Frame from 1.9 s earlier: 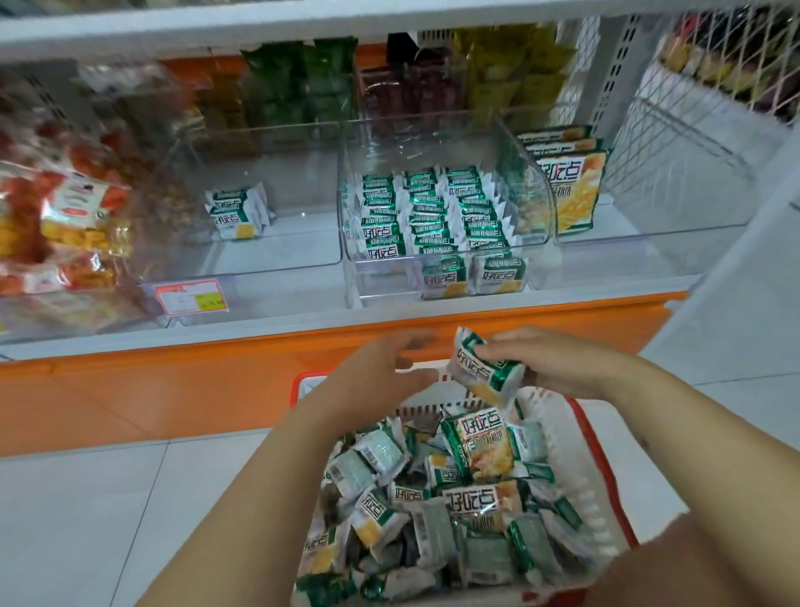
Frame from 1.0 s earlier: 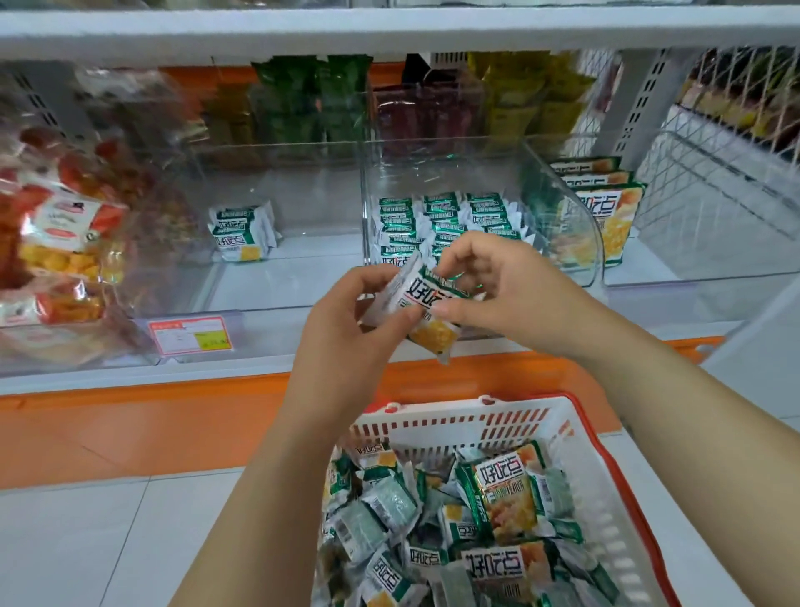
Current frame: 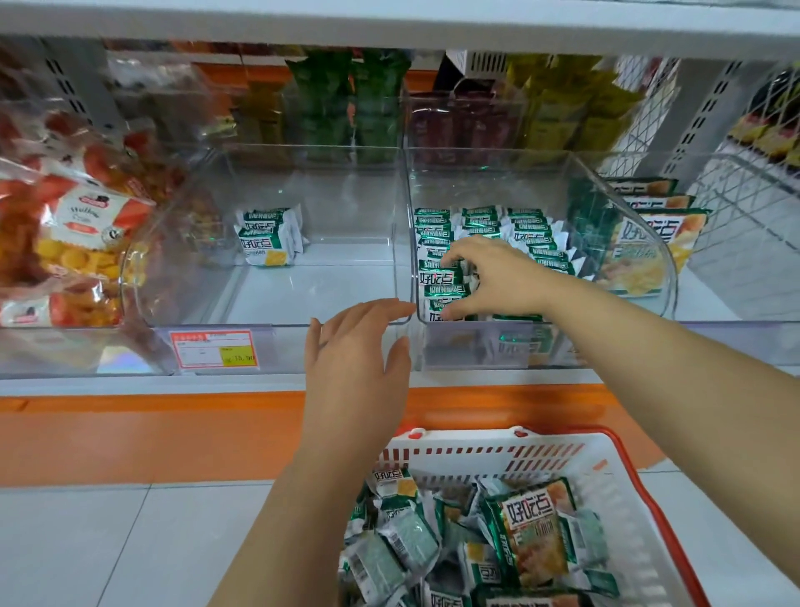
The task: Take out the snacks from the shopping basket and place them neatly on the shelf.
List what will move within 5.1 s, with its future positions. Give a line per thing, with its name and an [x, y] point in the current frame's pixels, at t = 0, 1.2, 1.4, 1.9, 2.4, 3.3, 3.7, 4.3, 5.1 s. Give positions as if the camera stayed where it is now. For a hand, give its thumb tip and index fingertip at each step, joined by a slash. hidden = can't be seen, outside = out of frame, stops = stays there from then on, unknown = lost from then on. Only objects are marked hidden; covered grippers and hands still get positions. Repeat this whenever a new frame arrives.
small green and white biscuit packet: [445, 307] [446, 324] [446, 324] [446, 324] [446, 324] [446, 324] hidden hidden hidden
small green and white biscuit packet: hidden hidden hidden hidden hidden [519, 456] [506, 324] [452, 332] [469, 352]
left hand: [396, 331]/[413, 293] [496, 423]/[515, 407] [474, 521]/[482, 498] outside/[441, 575] [502, 571]/[491, 536] [538, 483]/[533, 426] [456, 344]/[447, 291] [406, 355]/[404, 307] [493, 498]/[499, 482]
right hand: [438, 314]/[437, 268] [565, 470]/[555, 459] [582, 585]/[569, 552] outside/[568, 590] outside/[546, 582] [568, 491]/[555, 408] [507, 325]/[523, 303] [454, 310]/[477, 325] [579, 525]/[568, 510]

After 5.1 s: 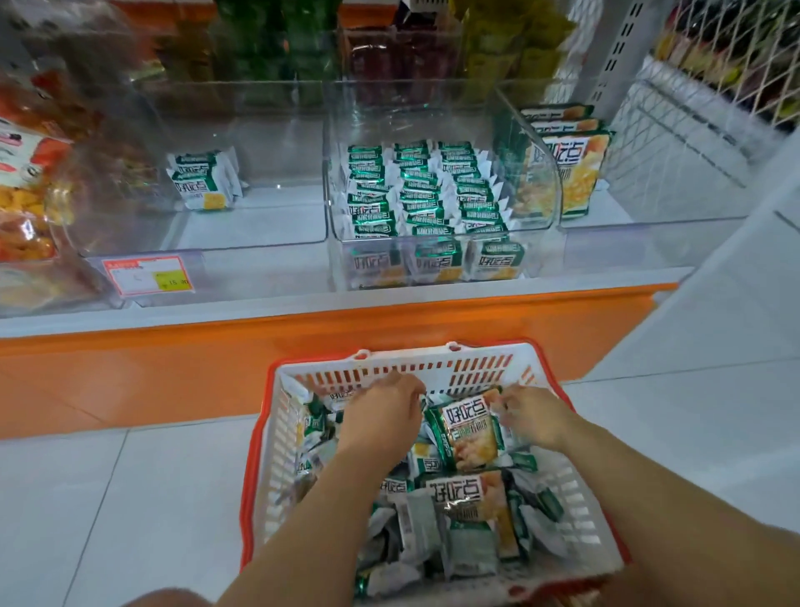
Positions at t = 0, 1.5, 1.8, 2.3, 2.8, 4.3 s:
small green and white biscuit packet: hidden [449, 367] [432, 312] [411, 298] [321, 262] [205, 198]
left hand: [415, 391]/[424, 380] [438, 336]/[440, 321] [420, 323]/[430, 309] [414, 326]/[411, 310] [315, 268]/[310, 226] [90, 192]/[117, 180]
right hand: [496, 412]/[490, 404] [455, 381]/[441, 355] [456, 316]/[468, 249] [412, 321]/[418, 276] [336, 263]/[325, 200] [215, 198]/[208, 183]

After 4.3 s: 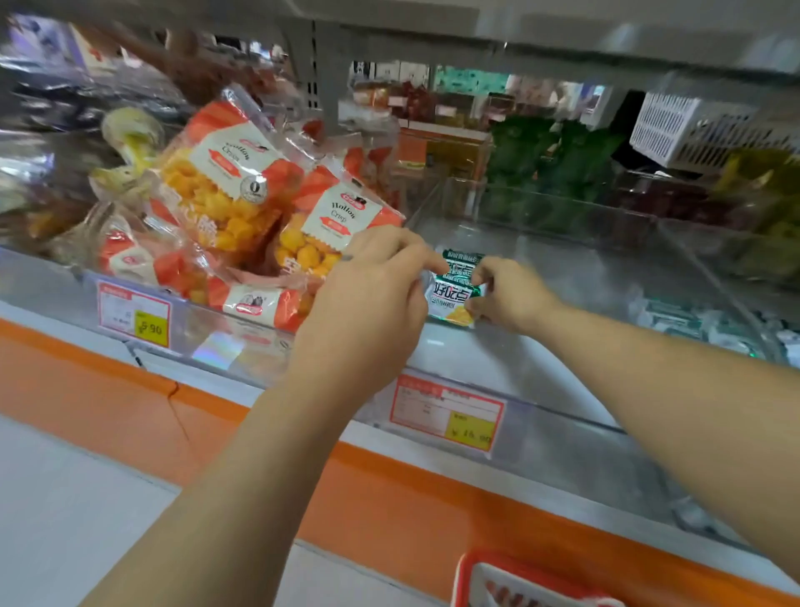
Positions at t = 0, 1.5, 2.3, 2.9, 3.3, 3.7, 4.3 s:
small green and white biscuit packet: hidden outside outside [719, 530] [523, 316] [450, 311] [441, 311]
left hand: [416, 280]/[434, 270] outside outside [704, 522]/[698, 480] [463, 364]/[434, 295] [444, 373]/[425, 313] [416, 398]/[425, 364]
right hand: [468, 305]/[471, 288] outside outside outside [544, 304]/[568, 273] [462, 314]/[471, 292] [541, 343]/[528, 315]

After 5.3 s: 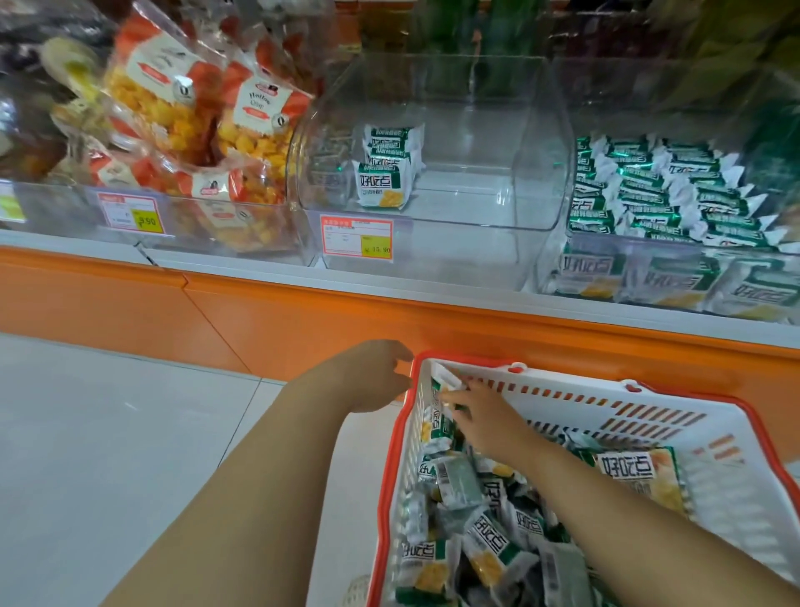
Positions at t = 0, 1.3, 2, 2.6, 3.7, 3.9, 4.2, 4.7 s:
small green and white biscuit packet: [444, 386] [399, 187] [373, 189] stops
small green and white biscuit packet: hidden hidden hidden hidden [494, 402] [553, 364] [556, 343] [489, 183]
left hand: [411, 373]/[416, 346] [323, 222]/[294, 188] [338, 218]/[289, 191] [398, 390]/[393, 354] [438, 422]/[429, 396] [492, 326]/[503, 340] [558, 329]/[519, 275] [431, 209]/[419, 174]
right hand: [451, 404]/[432, 390] [394, 176]/[400, 159] [386, 183]/[379, 163] [520, 414]/[504, 408] [498, 427]/[496, 391] [570, 384]/[553, 342] [587, 396]/[581, 324] [500, 190]/[526, 157]

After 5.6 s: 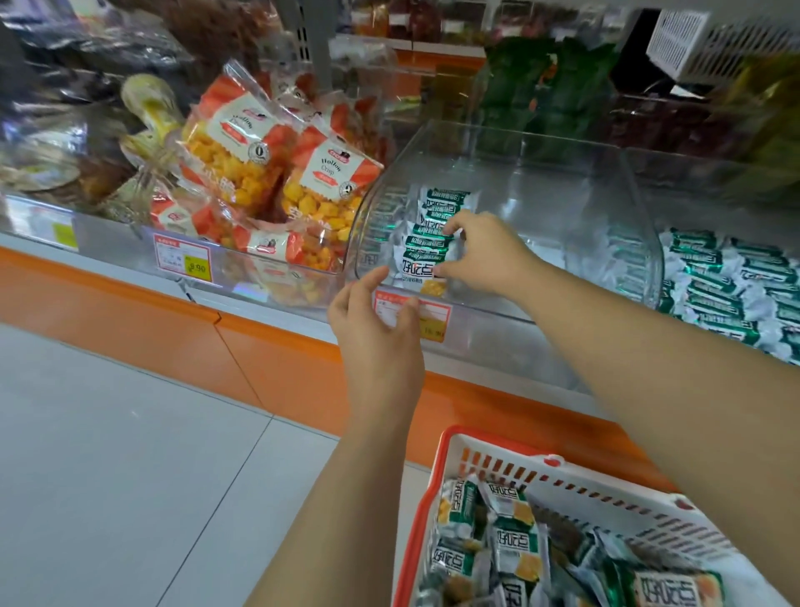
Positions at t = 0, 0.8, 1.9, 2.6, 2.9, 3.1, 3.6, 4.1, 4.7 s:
small green and white biscuit packet: [506, 503] [516, 518] [547, 486] [492, 239] [417, 266] [410, 282] [417, 275] stops
left hand: [412, 292]/[392, 258] [499, 521]/[504, 496] [547, 488]/[526, 439] [393, 322]/[374, 263] [391, 296]/[373, 254] [396, 292]/[371, 254] [415, 364]/[423, 336] outside/[527, 600] [610, 582]/[599, 538]
right hand: [433, 271]/[441, 234] [576, 563]/[568, 546] [576, 536]/[581, 472] [516, 237]/[541, 224] [429, 272]/[442, 261] [427, 290]/[430, 279] [529, 333]/[513, 328] outside outside

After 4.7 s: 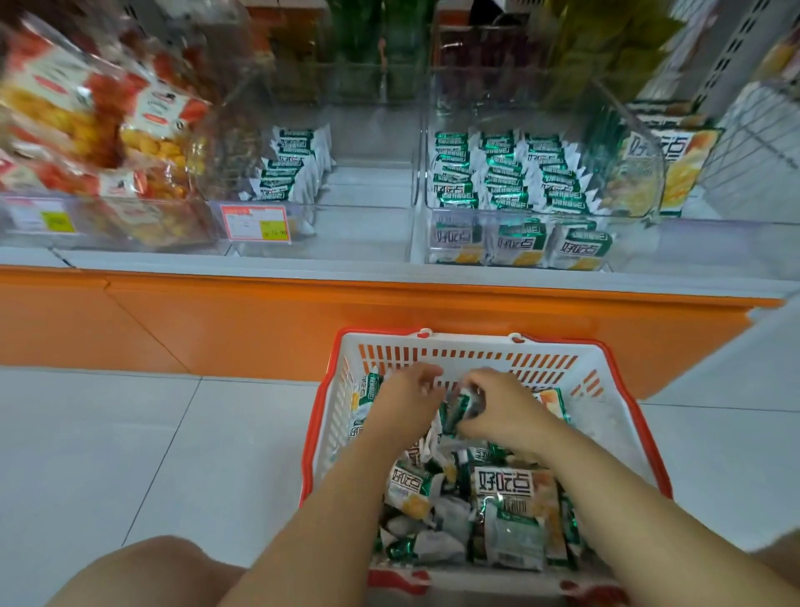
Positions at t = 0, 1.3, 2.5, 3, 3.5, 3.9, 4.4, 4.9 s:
small green and white biscuit packet: [458, 411] [282, 143] [271, 198] [271, 198] [271, 198] [271, 198] hidden hidden
small green and white biscuit packet: hidden hidden hidden [443, 447] [390, 320] [277, 238] [283, 188] [247, 201]
left hand: [443, 382]/[441, 363] [222, 199]/[206, 173] [322, 296]/[322, 273] [384, 386]/[369, 365] [395, 327]/[398, 324] [290, 242]/[294, 223] [210, 211]/[199, 181] [217, 216]/[208, 185]
right hand: [456, 426]/[465, 407] [295, 154]/[292, 127] [435, 385]/[426, 380] [438, 468]/[433, 424] [360, 350]/[368, 287] [289, 227]/[277, 209] [288, 174]/[283, 168] [241, 171]/[242, 205]

